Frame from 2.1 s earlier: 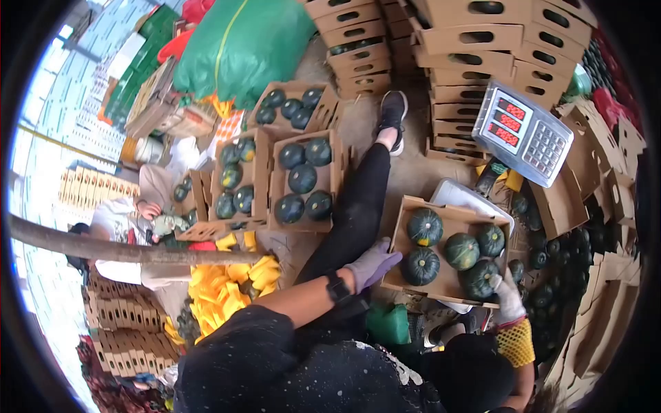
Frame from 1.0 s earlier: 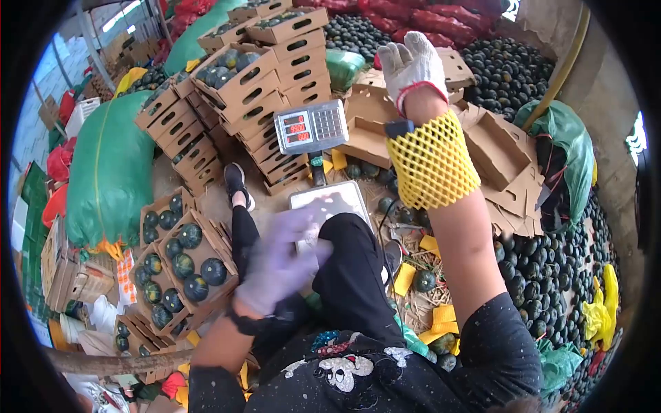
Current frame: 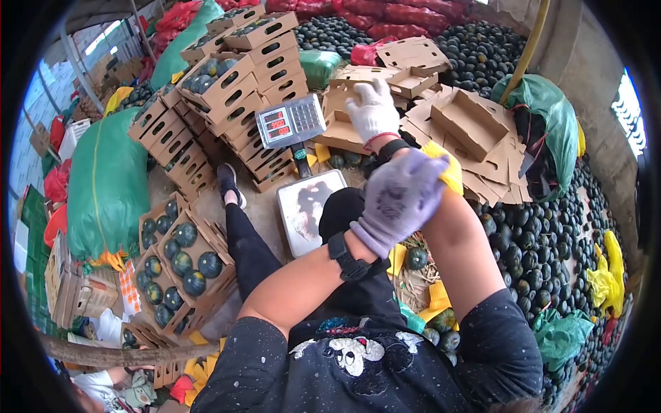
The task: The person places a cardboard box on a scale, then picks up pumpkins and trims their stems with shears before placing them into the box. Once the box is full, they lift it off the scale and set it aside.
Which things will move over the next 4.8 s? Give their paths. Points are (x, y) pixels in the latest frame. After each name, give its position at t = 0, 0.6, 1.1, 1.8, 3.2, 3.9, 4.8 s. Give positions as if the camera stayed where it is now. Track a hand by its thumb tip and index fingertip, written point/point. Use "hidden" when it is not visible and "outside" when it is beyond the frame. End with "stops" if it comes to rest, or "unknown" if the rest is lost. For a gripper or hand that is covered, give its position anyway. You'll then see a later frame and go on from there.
open cardboard box: (468, 124) (468, 124) (468, 124) (451, 99) (315, 208) stops
dark green pumpkin: hidden hidden hidden hidden (404, 180) (399, 187) (311, 213)
left hand: (433, 185)/(442, 155) (415, 190)/(404, 167) (466, 253)/(456, 239) (287, 188)/(291, 197) (315, 242)/(324, 230) (344, 214)/(339, 202) (323, 220)/(317, 202)
right hand: (351, 100)/(361, 90) (424, 78)/(415, 71) (408, 118)/(410, 115) (461, 127)/(467, 130) (400, 182)/(410, 169) (416, 180)/(396, 174) (437, 211)/(440, 202)

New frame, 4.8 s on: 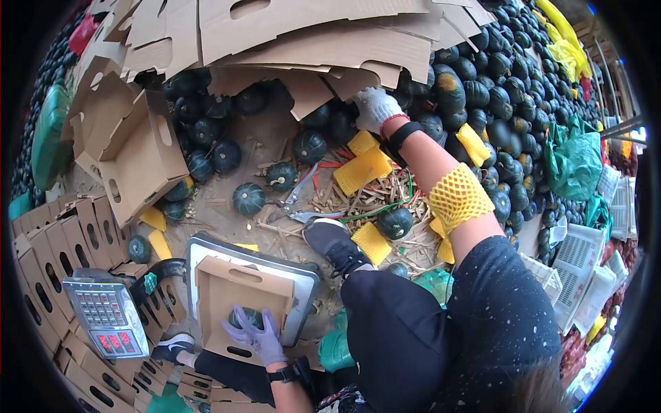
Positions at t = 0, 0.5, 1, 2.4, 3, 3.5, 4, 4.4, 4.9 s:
dark green pumpkin: (246, 320) (235, 299) hidden (221, 282) (221, 282) (221, 282) (221, 282) (221, 277) (235, 221)
green pumpkin with a yellow patch: hidden hidden (333, 178) (267, 296) stops
dark green pumpkin: hidden hidden hidden (266, 336) (236, 318) stops
dark green pumpkin: hidden hidden hidden hidden (369, 166) (221, 332) stops
yellow foam net sleeve: (362, 142) (337, 109) stops
left hand: (264, 314)/(233, 308) (233, 304)/(215, 283) (250, 294)/(213, 283) (253, 351)/(239, 317) (262, 332)/(225, 325) (207, 340)/(213, 334) (219, 348)/(199, 351) (241, 272)/(208, 267) (255, 310)/(225, 296)
right hand: (360, 123)/(350, 101) (366, 130)/(370, 110) (351, 189)/(334, 153) (389, 147)/(391, 129) (362, 174)/(358, 146) (303, 213)/(281, 193) (300, 211)/(281, 190) (287, 229)/(279, 210) (234, 244)/(224, 203)

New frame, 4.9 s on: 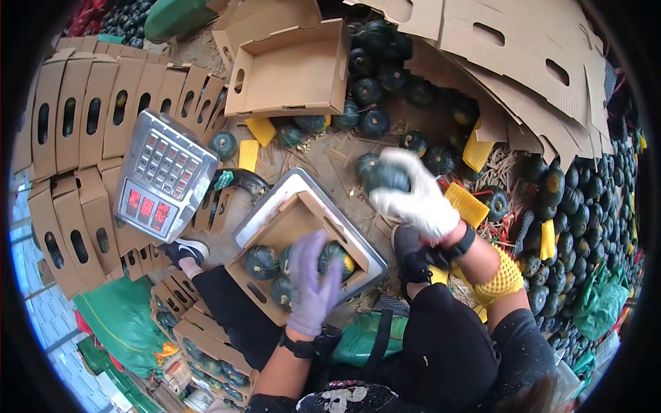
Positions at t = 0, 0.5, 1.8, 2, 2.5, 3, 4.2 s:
metal pruning shears: (399, 198) (399, 198) (399, 198) (399, 198) (399, 198) (399, 198) (420, 220)
dark green pumpkin: (386, 180) (446, 165) hidden hidden hidden hidden hidden
dark green pumpkin: hidden hidden hidden (435, 201) (321, 258) (299, 232) (299, 232)
left hand: (338, 267)/(324, 237) (301, 252)/(301, 248) (347, 251)/(345, 232) (337, 256)/(335, 237) (318, 258)/(312, 230) (284, 283)/(256, 265) (265, 252)/(258, 244)
right hand: (379, 198)/(384, 159) (440, 172)/(448, 157) (423, 201)/(428, 179) (427, 217)/(434, 188) (399, 234)/(392, 223) (406, 205)/(402, 184) (431, 242)/(429, 221)

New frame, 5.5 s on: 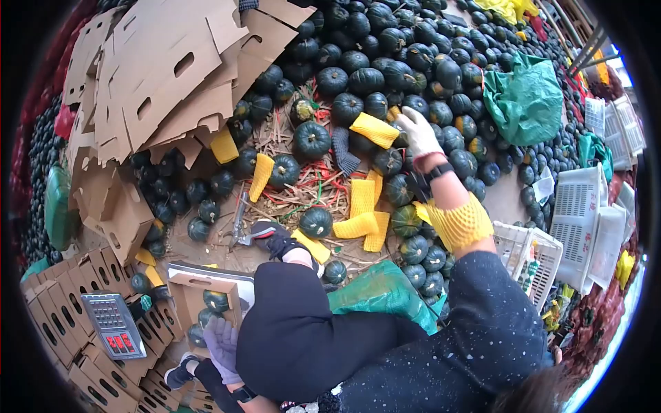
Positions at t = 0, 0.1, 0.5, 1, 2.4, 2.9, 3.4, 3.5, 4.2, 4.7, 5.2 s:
metal pruning shears: (241, 229) (241, 229) (241, 229) hidden (237, 263) (237, 244) (228, 261) (234, 262) (256, 213) (187, 287) (213, 290)
green pumpkin with a yellow spot: (405, 122) (379, 104) (372, 106) (229, 231) (221, 277) (198, 291) (200, 276) (198, 277) (189, 296) stops
left hand: (205, 332)/(212, 319) (207, 326)/(213, 313) (201, 318)/(208, 307) (205, 288)/(206, 272) (231, 287)/(198, 267) (168, 301)/(174, 264) (177, 285)/(180, 266) (178, 284)/(178, 267) (183, 337)/(171, 335) (219, 303)/(203, 301) (224, 299)/(204, 299)
right hand: (398, 118)/(401, 108) (377, 111)/(389, 95) (370, 104)/(369, 97) (228, 199)/(212, 217) (247, 265)/(209, 255) (228, 257)/(202, 239) (240, 266)/(207, 255) (234, 275)/(212, 261) (266, 228)/(234, 215) (184, 291)/(176, 292) (209, 285)/(199, 292)

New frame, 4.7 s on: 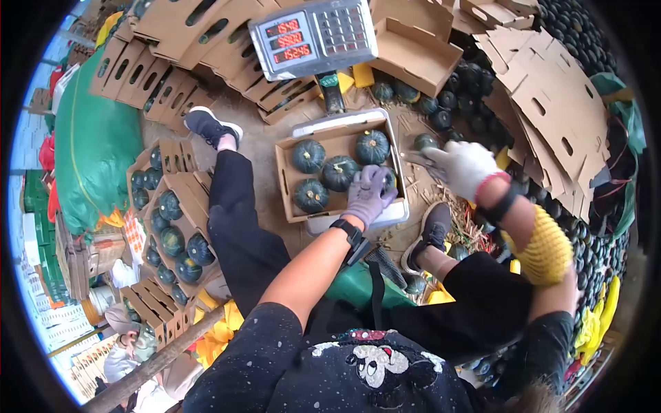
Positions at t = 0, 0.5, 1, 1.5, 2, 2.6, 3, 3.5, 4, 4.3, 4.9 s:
metal pruning shears: (426, 162) (399, 179) (385, 187) (351, 172) (359, 162) (321, 187) (317, 193) (340, 162) (322, 149) (311, 158) (357, 153)
left hand: (389, 189)/(387, 170) (388, 192)/(379, 167) (361, 186)/(363, 175) (339, 181)/(340, 161) (330, 228)/(327, 208) (314, 211)/(299, 185) (311, 209)/(303, 184) (308, 205)/(307, 196) (315, 163)/(300, 144) (305, 166)/(301, 147) (313, 191)/(298, 174)
right hand: (449, 172)/(434, 155) (422, 183)/(406, 169) (406, 205)/(391, 178) (369, 177)/(361, 165) (369, 170)/(359, 153) (343, 186)/(328, 178) (337, 192)/(323, 183) (345, 163)/(335, 151) (338, 142)/(322, 137) (329, 163)/(316, 147) (368, 172)/(355, 141)

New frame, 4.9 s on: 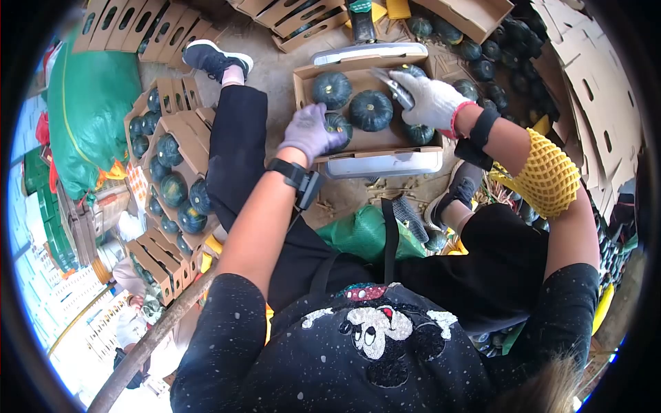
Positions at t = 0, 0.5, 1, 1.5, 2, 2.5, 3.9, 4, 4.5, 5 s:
open cardboard box: (367, 106) (367, 106) (367, 106) (367, 106) (356, 123) (137, 207) hidden hidden hidden hidden
open cardboard box: (465, 14) (465, 14) (465, 14) (465, 14) (465, 14) (465, 14) (431, 87) (435, 78) (417, 80) (378, 97)
metal pruning shears: (396, 89) (428, 130) (466, 135) hidden hidden hidden (493, 147) stops
dark green pumpkin: (335, 131) (397, 116) (468, 136) (349, 130) (337, 162) (134, 269) hidden hidden hidden hidden
dark green pumpkin: (371, 110) (371, 110) (371, 110) (371, 110) (371, 121) (131, 208) hidden hidden hidden hidden
dark green pumpkin: (332, 90) (332, 90) (332, 90) (332, 90) (320, 105) (114, 184) hidden hidden hidden hidden
green pumpkin with a yellow spot: (410, 80) (410, 80) (410, 80) (410, 80) (393, 86) (117, 167) hidden hidden hidden hidden
stack of flat cardboard sheets: (591, 103) (591, 103) (591, 103) (591, 103) (591, 103) (591, 103) (591, 103) (605, 113) (602, 66) (584, 57)
left hand: (337, 128)/(319, 108) (401, 141)/(377, 81) (443, 124)/(442, 102) (354, 141)/(346, 108) (300, 157)/(298, 146) (174, 267)/(165, 250) (422, 124)/(408, 100) (427, 124)/(412, 101) (415, 117)/(397, 106) (371, 153)/(379, 137)
right hand: (408, 113)/(393, 75) (433, 157)/(435, 110) (471, 144)/(470, 126) (447, 116)/(445, 101) (420, 108)/(407, 101) (233, 118)/(223, 88) (546, 156)/(550, 151) (554, 152)/(559, 145) (610, 97)/(603, 101) (577, 126)/(590, 124)

